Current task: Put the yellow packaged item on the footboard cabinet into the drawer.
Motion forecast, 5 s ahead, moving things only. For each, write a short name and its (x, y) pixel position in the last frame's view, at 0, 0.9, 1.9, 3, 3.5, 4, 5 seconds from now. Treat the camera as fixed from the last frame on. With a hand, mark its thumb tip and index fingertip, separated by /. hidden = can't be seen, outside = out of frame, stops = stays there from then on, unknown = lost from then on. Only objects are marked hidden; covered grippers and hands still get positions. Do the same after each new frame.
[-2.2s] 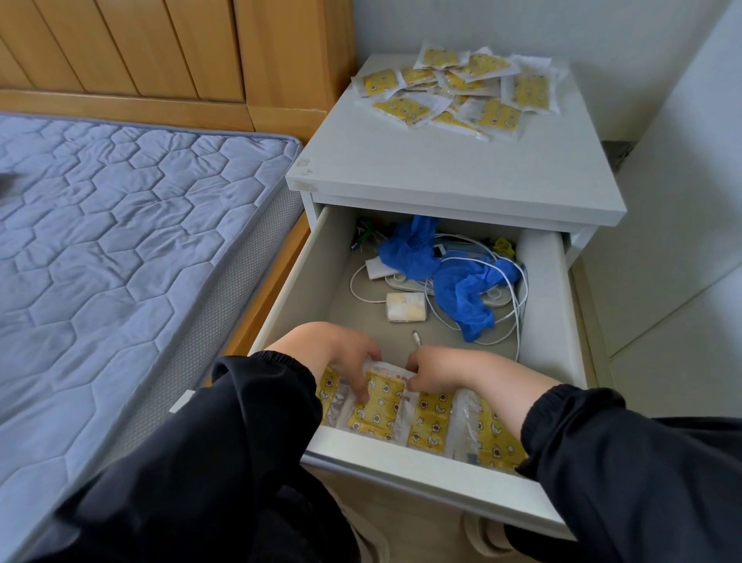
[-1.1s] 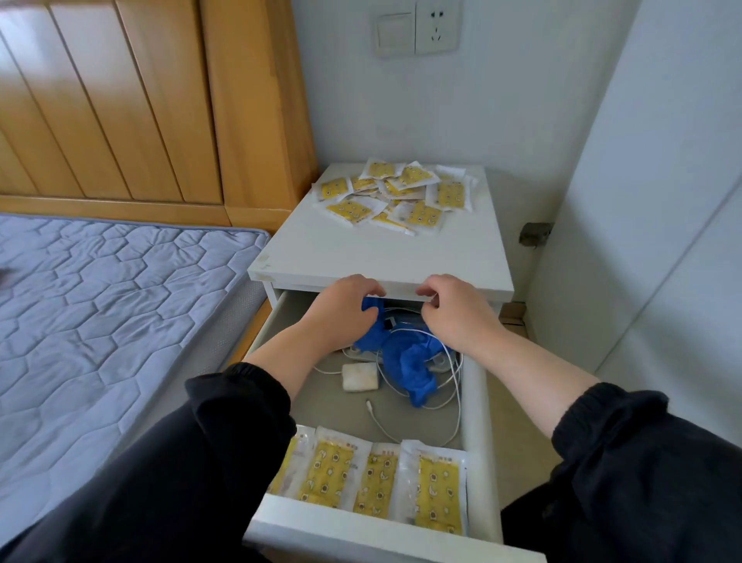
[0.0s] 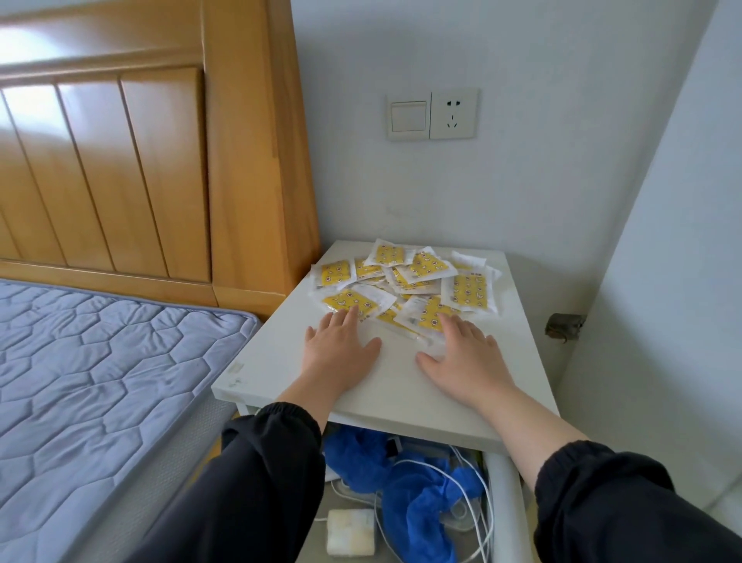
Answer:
yellow packet stack: (351, 303) (365, 343) (386, 348) (410, 328) (358, 299) (362, 301) (357, 311)
yellow packet stack: (427, 265) (427, 265) (427, 265) (427, 265) (420, 264) (406, 277) (462, 340)
left hand: (376, 332)/(354, 298) (354, 348)/(321, 291) (361, 328)/(338, 301) (401, 325)/(398, 319) (348, 305)/(346, 297) (349, 307)/(348, 295) (344, 319)/(342, 307)
right hand: (418, 348)/(440, 307) (436, 340)/(438, 326) (436, 361)/(420, 375) (420, 340)/(429, 327) (420, 284)/(416, 245) (419, 281)/(397, 260) (476, 370)/(448, 377)

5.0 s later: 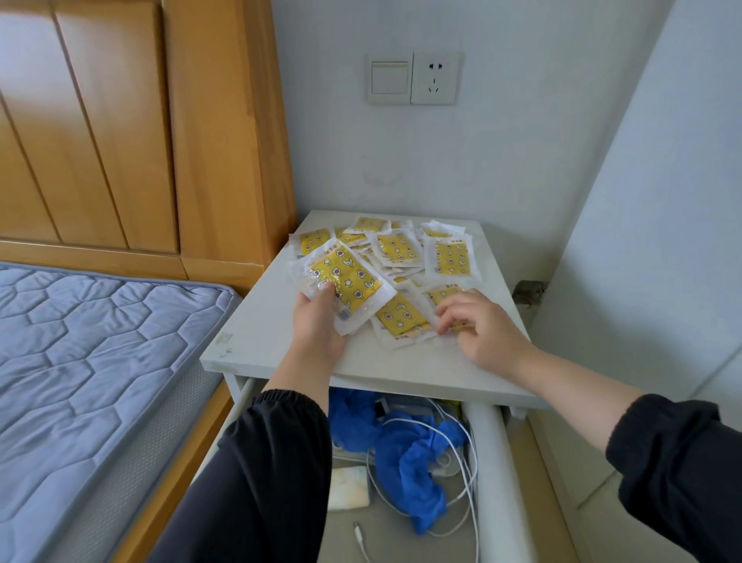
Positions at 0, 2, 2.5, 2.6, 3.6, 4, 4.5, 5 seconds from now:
yellow packet stack: (344, 279) (342, 293) (378, 353) (379, 376) (277, 476) (275, 472) (275, 472) (310, 522)
yellow packet stack: (449, 303) (429, 309) (482, 353) (498, 378) outside outside outside outside
left hand: (334, 286)/(331, 274) (328, 296)/(323, 282) (353, 349)/(353, 327) (352, 370)/(353, 348) (265, 452)/(267, 427) (264, 444)/(262, 424) (264, 443)/(261, 424) (300, 490)/(306, 469)
right hand: (466, 330)/(439, 337) (405, 308)/(422, 297) (444, 348)/(456, 323) (454, 360)/(461, 339) outside outside outside (375, 474)/(376, 453)

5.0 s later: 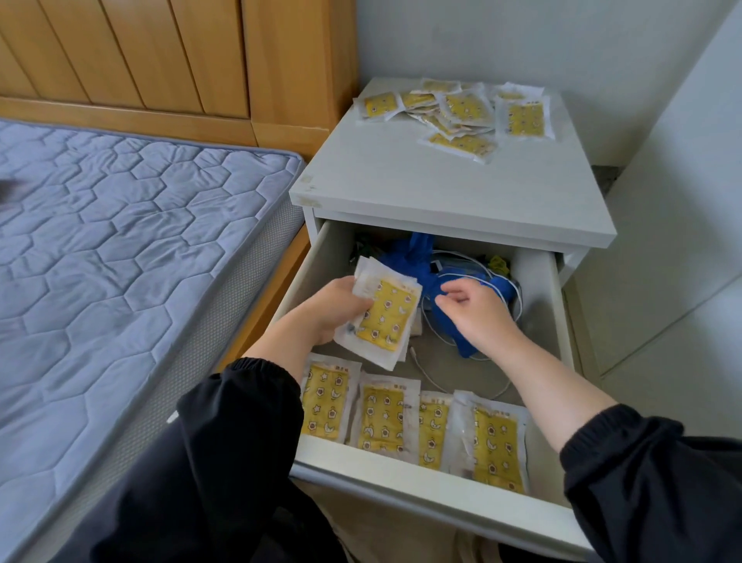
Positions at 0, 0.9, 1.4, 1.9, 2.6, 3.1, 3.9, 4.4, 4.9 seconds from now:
yellow packet stack: (386, 313) (421, 350) (395, 420) (382, 422) (381, 426) (394, 424) (394, 420) (394, 420) hidden
left hand: (373, 302)/(377, 291) (400, 351)/(406, 340) (341, 370)/(352, 366) (357, 414)/(365, 377) (353, 428)/(367, 386) (363, 412)/(371, 368) (402, 296)/(405, 282) (452, 184)/(452, 159) (419, 149)/(420, 123)
right hand: (436, 295)/(436, 284) (422, 342)/(424, 322) (391, 407)/(393, 385) (373, 419)/(380, 372) (376, 425)/(389, 401) (373, 413)/(381, 385) (441, 305)/(440, 285) (523, 183)/(522, 163) (468, 160)/(493, 120)

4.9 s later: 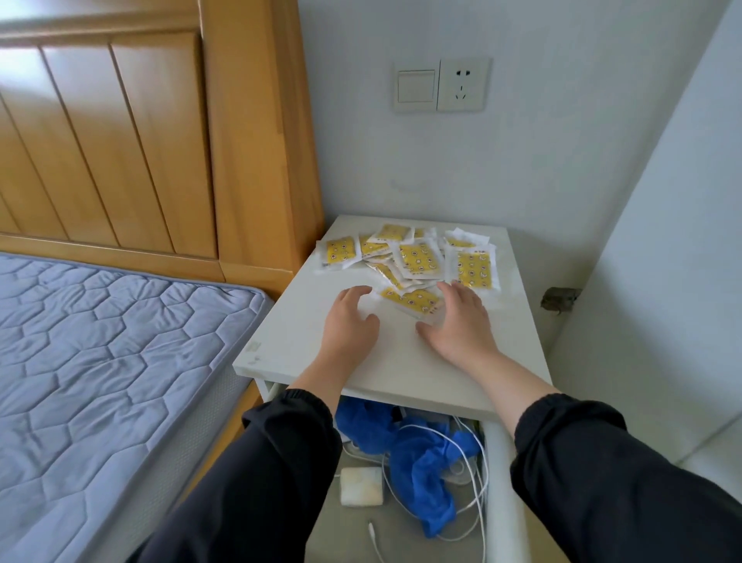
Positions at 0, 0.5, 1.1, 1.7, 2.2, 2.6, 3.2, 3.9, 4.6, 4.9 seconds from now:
yellow packet stack: (419, 258) (417, 264) (406, 295) (407, 304) (398, 303) (387, 304) (413, 294) (331, 290) (330, 283) (334, 284)
yellow packet stack: (413, 300) (400, 305) (403, 341) (407, 344) (407, 344) (407, 344) (407, 344) (407, 344) (376, 314) (382, 292)
left hand: (367, 313)/(368, 285) (364, 309)/(363, 283) (377, 309)/(376, 291) (359, 311)/(371, 294) (372, 260)/(358, 271) (376, 276)/(348, 248) (402, 269)/(399, 269) (321, 290)/(324, 279) (319, 285)/(329, 276) (323, 284)/(331, 279)
right hand: (417, 320)/(439, 279) (403, 310)/(399, 287) (397, 319)/(414, 285) (411, 315)/(416, 293) (409, 318)/(405, 296) (409, 302)/(427, 274) (425, 302)/(430, 304) (402, 296)/(424, 287) (372, 313)/(400, 289) (398, 283)/(406, 269)

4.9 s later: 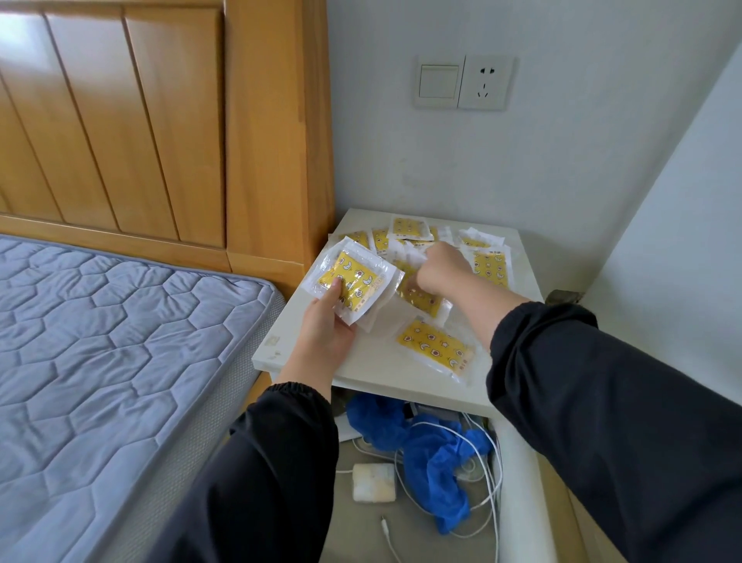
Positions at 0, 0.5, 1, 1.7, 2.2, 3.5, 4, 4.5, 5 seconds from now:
yellow packet stack: (351, 280) (356, 281) (360, 283) (381, 315) (401, 497) (306, 492) (313, 498) outside outside
yellow packet stack: (419, 290) (437, 338) (436, 341) (472, 340) (526, 491) outside outside outside outside
left hand: (345, 279)/(352, 274) (348, 280)/(353, 275) (351, 282)/(354, 277) (369, 307)/(366, 297) (386, 450)/(396, 444) (310, 444)/(308, 426) (319, 456)/(319, 438) (384, 538)/(380, 497) outside/(380, 531)
right hand: (419, 281)/(427, 267) (420, 333)/(451, 322) (418, 340)/(434, 313) (446, 334)/(473, 312) (495, 447)/(494, 428) outside outside (401, 525)/(399, 502) (458, 523)/(461, 528)

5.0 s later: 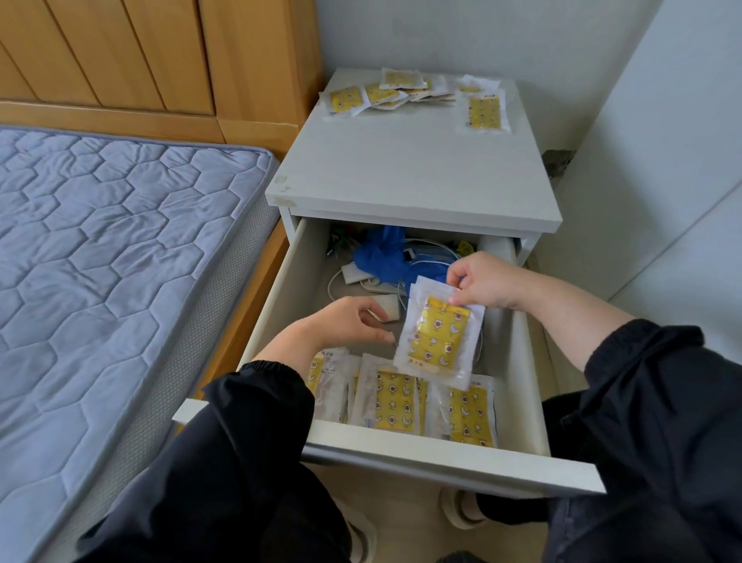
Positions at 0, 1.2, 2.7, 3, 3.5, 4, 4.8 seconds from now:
yellow packet stack: (439, 333) (466, 411) (472, 412) (472, 412) hidden hidden hidden
yellow packet: (483, 113) (483, 113) (483, 113) (483, 113) (483, 113) (483, 113) (490, 135)
left hand: (395, 340)/(389, 321) (360, 357)/(353, 349) (412, 298)/(416, 266) (414, 203)/(420, 182) (401, 155)/(390, 125) (381, 95)/(369, 64) (409, 133)/(410, 116)
right hand: (450, 302)/(452, 300) (424, 369)/(431, 341) (452, 282)/(456, 284) (478, 198)/(471, 186) (478, 147)/(495, 121) (456, 92)/(469, 71) (430, 126)/(434, 102)

